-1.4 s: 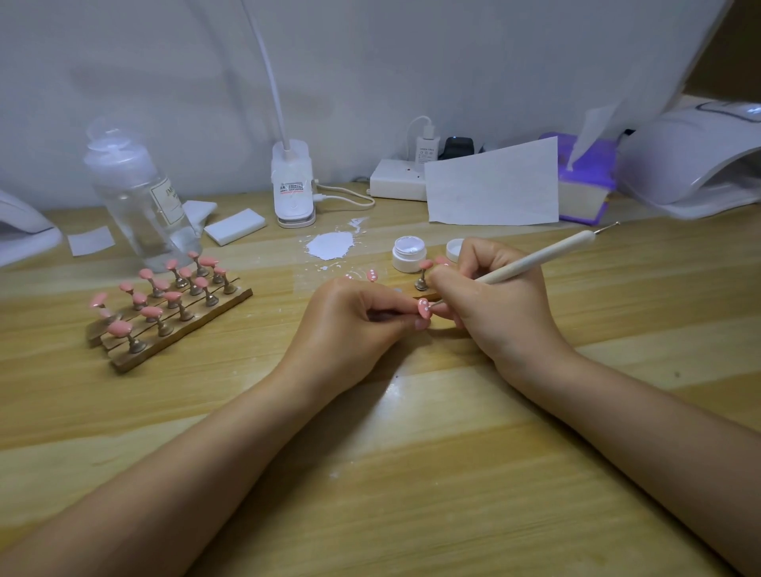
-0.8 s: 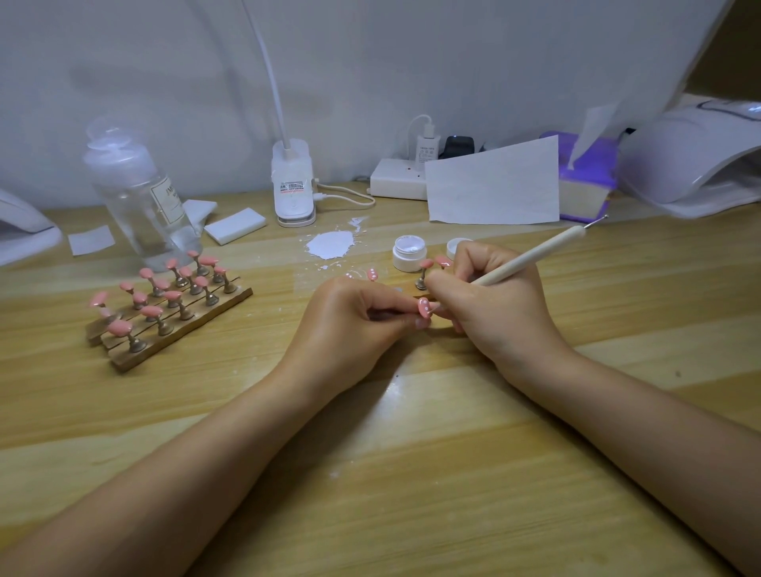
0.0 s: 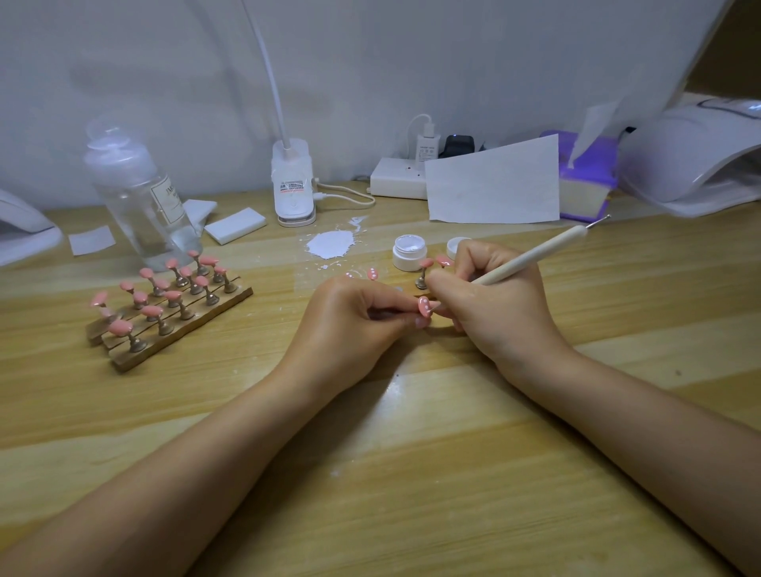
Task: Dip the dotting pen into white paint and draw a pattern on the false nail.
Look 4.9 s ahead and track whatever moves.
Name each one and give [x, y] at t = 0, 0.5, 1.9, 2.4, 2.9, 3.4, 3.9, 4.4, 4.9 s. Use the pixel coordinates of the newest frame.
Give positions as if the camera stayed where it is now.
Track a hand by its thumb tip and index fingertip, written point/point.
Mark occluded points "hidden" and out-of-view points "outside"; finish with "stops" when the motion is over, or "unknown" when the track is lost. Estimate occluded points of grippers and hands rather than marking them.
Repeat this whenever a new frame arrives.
left hand: [425, 319]/[436, 291] [425, 317]/[438, 288] [427, 308]/[440, 294] [419, 311]/[440, 303] [416, 313]/[439, 306] [417, 312]/[439, 303] [415, 313]/[435, 309] [416, 312]/[440, 302] [418, 313]/[439, 303]
right hand: [425, 273]/[464, 295] [427, 273]/[464, 296] [420, 246]/[462, 265] [421, 273]/[462, 286] [419, 279]/[456, 290] stops

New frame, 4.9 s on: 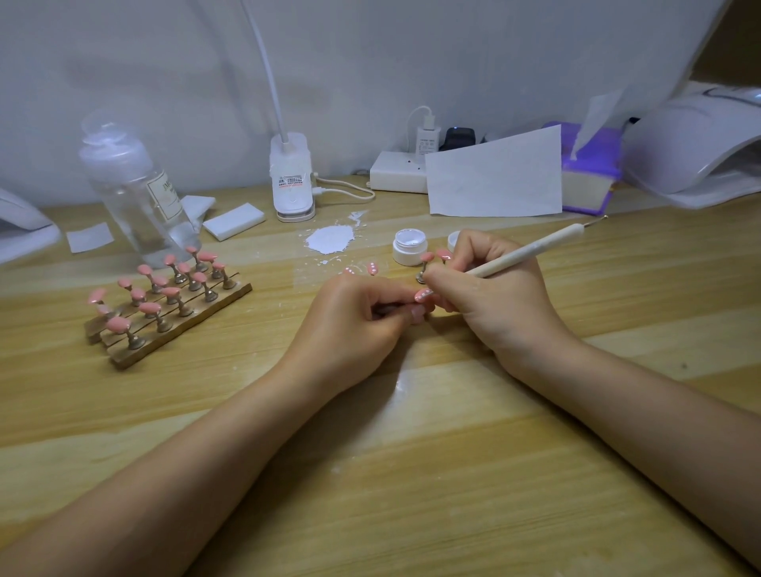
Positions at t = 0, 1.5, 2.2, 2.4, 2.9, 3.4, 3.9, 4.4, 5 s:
white dotting pen: [516, 256] [560, 251] [540, 252] [524, 263] [547, 251] [573, 202] [435, 176] [429, 183] [509, 167]
pink false nail on metal stand: [422, 294] [403, 268] stops
pink false nail on metal stand: [427, 256] [427, 256] [427, 256] [431, 257] [447, 307] [453, 301] [457, 303] [454, 302] [443, 301]
left hand: [419, 308]/[441, 297] [416, 275]/[410, 277] [441, 264]/[430, 249] [442, 264]/[438, 255] [452, 307]/[464, 306] [457, 317]/[462, 314] [459, 317]/[471, 306] [451, 316]/[465, 306] [439, 310]/[456, 308]
right hand: [420, 274]/[455, 283] [464, 216]/[493, 246] [498, 189]/[491, 251] [483, 201]/[474, 260] [488, 188]/[488, 239] [486, 157]/[460, 183] [394, 198]/[427, 205] [403, 211]/[421, 215] [432, 136]/[447, 183]

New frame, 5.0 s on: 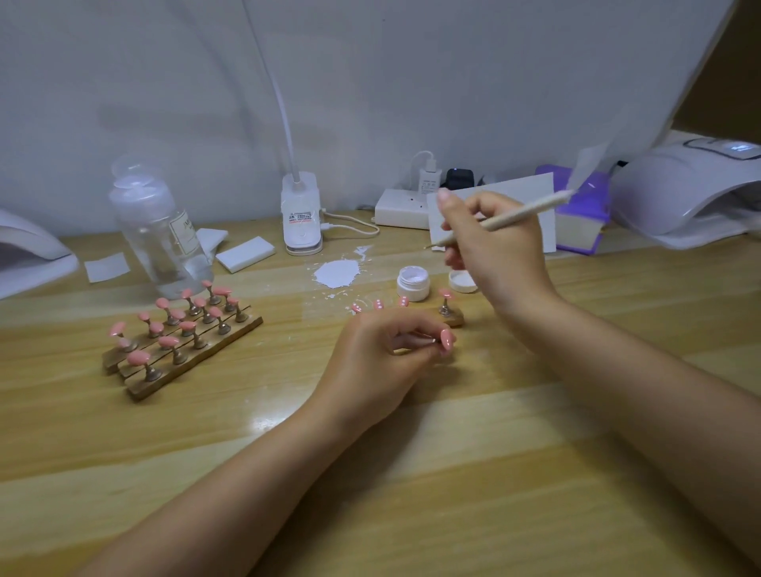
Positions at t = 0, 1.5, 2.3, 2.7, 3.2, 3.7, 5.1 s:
white dotting pen: [505, 219] [535, 295] stops
right hand: [436, 188]/[449, 231] [439, 294]/[481, 320] stops

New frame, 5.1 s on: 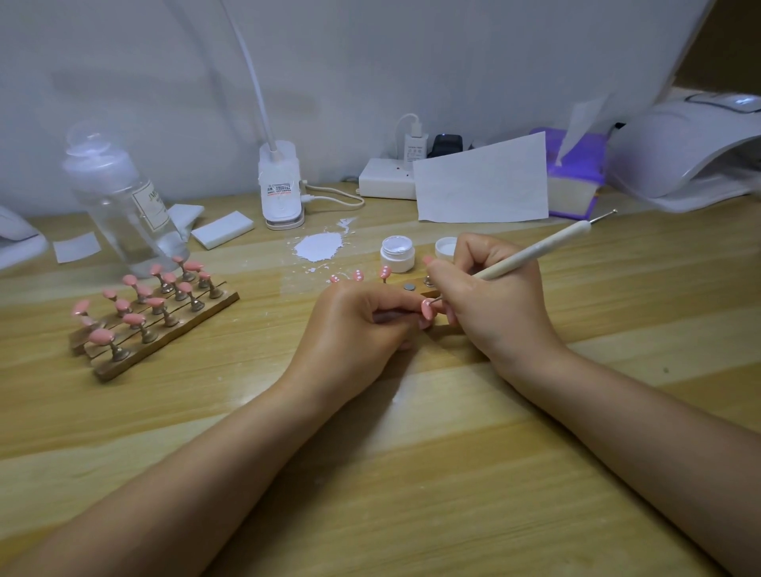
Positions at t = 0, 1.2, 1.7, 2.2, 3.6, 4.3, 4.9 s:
white dotting pen: [522, 257] [522, 258] [520, 257] [533, 261] [415, 193] [539, 273] [526, 262]
right hand: [426, 259]/[466, 286] [424, 257]/[464, 286] [425, 260]/[465, 286] [435, 243]/[472, 277] [394, 219]/[409, 220] [426, 232]/[463, 270] [427, 272]/[467, 293]

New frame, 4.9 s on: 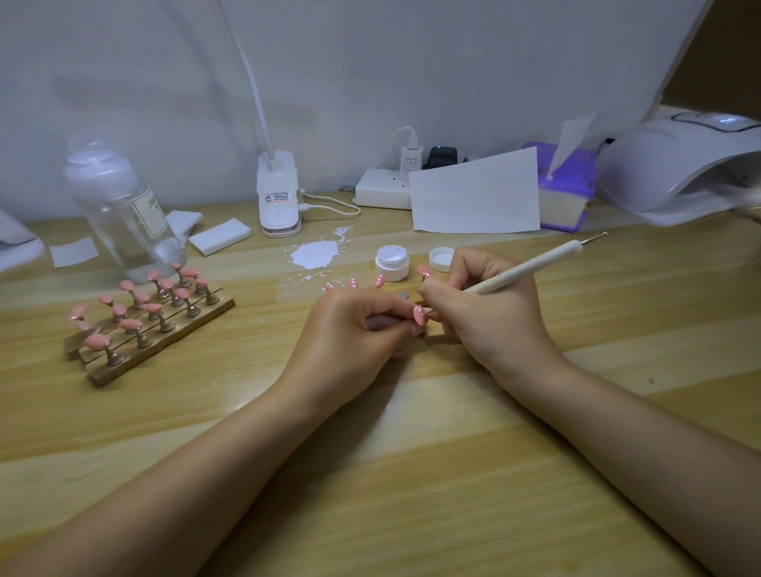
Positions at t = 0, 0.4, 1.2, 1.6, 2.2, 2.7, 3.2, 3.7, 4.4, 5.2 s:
white dotting pen: [515, 274] [511, 274] [511, 274] [513, 274] [514, 273] [512, 274] [512, 275] [513, 273] [512, 273] [531, 277]
right hand: [420, 282]/[458, 302] [417, 285]/[455, 303] [417, 285]/[451, 300] [418, 283]/[454, 302] [419, 285]/[453, 303] [418, 284]/[454, 303] [418, 286]/[449, 305] [419, 287]/[450, 303] [418, 288]/[449, 303] [424, 256]/[464, 294]

